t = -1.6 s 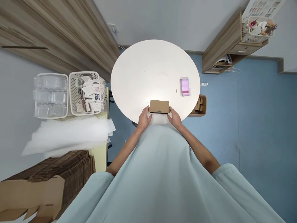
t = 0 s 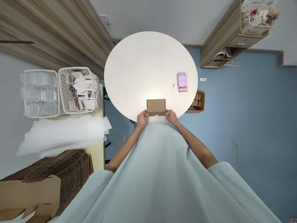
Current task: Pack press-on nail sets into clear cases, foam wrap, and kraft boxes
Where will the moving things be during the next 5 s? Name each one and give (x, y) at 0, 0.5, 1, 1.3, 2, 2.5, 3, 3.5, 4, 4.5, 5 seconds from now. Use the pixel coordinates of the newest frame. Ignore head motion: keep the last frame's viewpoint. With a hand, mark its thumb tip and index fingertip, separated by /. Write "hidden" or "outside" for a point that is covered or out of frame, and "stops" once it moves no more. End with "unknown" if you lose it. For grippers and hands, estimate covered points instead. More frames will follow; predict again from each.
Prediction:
small kraft box: (156, 107) (156, 111) (156, 109) (155, 108) (156, 110) (164, 126) (185, 131) (211, 116) (212, 107) (201, 104) (192, 106)
left hand: (147, 115)/(148, 110) (146, 111)/(145, 109) (147, 110)/(146, 107) (148, 109)/(146, 107) (149, 111)/(146, 108) (156, 130)/(156, 128) (176, 135)/(176, 132) (204, 120)/(203, 117) (207, 111)/(206, 109) (197, 107)/(196, 106) (189, 109)/(188, 108)
right hand: (166, 113)/(164, 111) (166, 110)/(165, 111) (166, 108)/(164, 104) (165, 108)/(164, 104) (165, 108)/(164, 105) (173, 127)/(172, 124) (194, 135)/(191, 131) (217, 119)/(214, 119) (218, 109)/(215, 109) (204, 105)/(203, 106) (195, 107)/(194, 108)

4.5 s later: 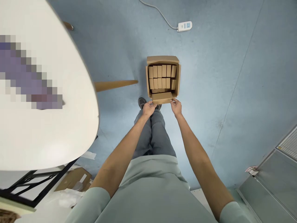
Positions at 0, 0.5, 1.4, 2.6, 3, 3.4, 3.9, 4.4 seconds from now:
small kraft box: (162, 98) (159, 93) (158, 125) hidden hidden hidden hidden hidden
left hand: (156, 105)/(156, 101) (154, 98)/(153, 96) unknown
right hand: (170, 99)/(171, 98) (164, 95)/(164, 95) (170, 142)/(169, 137) outside outside unknown

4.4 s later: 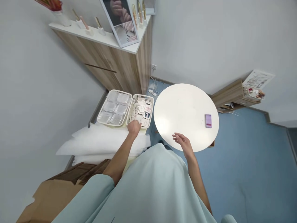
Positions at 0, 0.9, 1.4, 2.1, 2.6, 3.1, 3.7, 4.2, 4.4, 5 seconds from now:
card of dark pink press-on nails: hidden (141, 118) (187, 124) (192, 128) (187, 125) (185, 125) (189, 125) (190, 127) stops
left hand: (140, 123)/(139, 124) (144, 119)/(143, 118) (186, 125)/(181, 127) (190, 125)/(186, 128) (186, 129)/(181, 132) (186, 130)/(183, 131) (189, 129)/(184, 127) (186, 129)/(178, 124) (186, 128)/(179, 126) (190, 131)/(186, 127)
right hand: (176, 135)/(174, 134) (184, 129)/(180, 127) (193, 129)/(190, 130) (190, 134)/(197, 125) (191, 131)/(193, 121) (193, 123)/(190, 126) (196, 125)/(192, 126) stops

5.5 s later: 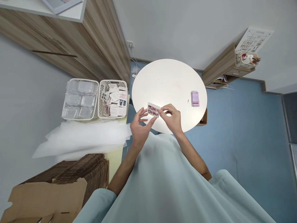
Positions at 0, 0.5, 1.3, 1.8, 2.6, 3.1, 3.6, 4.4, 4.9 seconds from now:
card of dark pink press-on nails: (154, 110) (155, 113) (158, 116) (161, 114) (173, 110) (170, 111) (155, 112) (150, 116) (149, 116)
left hand: (155, 116)/(144, 107) (153, 114)/(147, 108) (156, 107)/(156, 119) (167, 119)/(160, 106) (183, 108)/(179, 115) (178, 110)/(176, 117) (150, 111)/(150, 117) (110, 116)/(112, 114) (88, 111)/(76, 105)
right hand: (159, 109)/(159, 112) (161, 109)/(162, 113) (166, 113)/(166, 116) (174, 115)/(171, 111) (187, 114)/(189, 96) (181, 114)/(183, 96) (152, 114)/(150, 97) (141, 117)/(139, 103) (120, 114)/(120, 98)

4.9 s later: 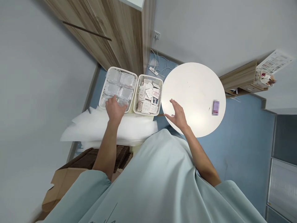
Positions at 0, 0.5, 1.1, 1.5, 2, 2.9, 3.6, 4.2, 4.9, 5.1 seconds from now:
clear hinged plastic case: (122, 104) (123, 103) (142, 104) (189, 119) (201, 126) (204, 129) (200, 130) (200, 130) (194, 123) (192, 121)
left hand: (129, 103)/(117, 95) (131, 105)/(118, 97) (152, 109)/(138, 94) (200, 126)/(190, 109) (212, 134)/(203, 118) (216, 137)/(206, 122) (211, 134)/(202, 123) (210, 142)/(203, 124) (198, 124)/(193, 121) (197, 122)/(191, 121)
right hand: (165, 114)/(170, 99) (167, 117)/(171, 103) (174, 122)/(179, 106) (197, 126)/(194, 111) (210, 131)/(204, 122) (213, 139)/(207, 124) (206, 139)/(207, 124) (208, 138)/(200, 125) (206, 129)/(196, 120) (204, 126)/(195, 118)

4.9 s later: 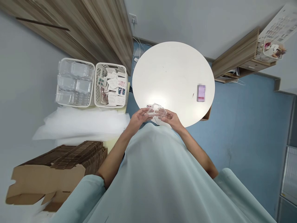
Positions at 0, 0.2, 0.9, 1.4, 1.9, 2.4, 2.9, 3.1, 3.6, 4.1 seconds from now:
card of dark pink press-on nails: (150, 107) (150, 107) (152, 107) (151, 108) (163, 104) (165, 105) (157, 114) (157, 114) (157, 116) (158, 119)
clear hinged plastic case: (156, 113) (155, 110) (133, 110) (132, 119) (146, 109) (157, 105) (155, 105) (155, 106) (156, 108) (157, 112)
left hand: (150, 113)/(152, 110) (151, 111)/(151, 111) (121, 105)/(125, 110) (121, 116)/(125, 120) (140, 105)/(141, 107) (153, 99)/(154, 101) (150, 98)/(152, 100) (150, 98)/(152, 100) (149, 102)/(152, 103) (151, 108)/(154, 109)
right hand: (160, 119)/(157, 109) (159, 115)/(156, 107) (151, 108)/(152, 103) (152, 109)/(153, 106) (165, 105)/(166, 103) (169, 106)/(173, 103) (160, 112)/(160, 109) (161, 111)/(159, 108) (161, 107)/(162, 105) (160, 100)/(161, 104)

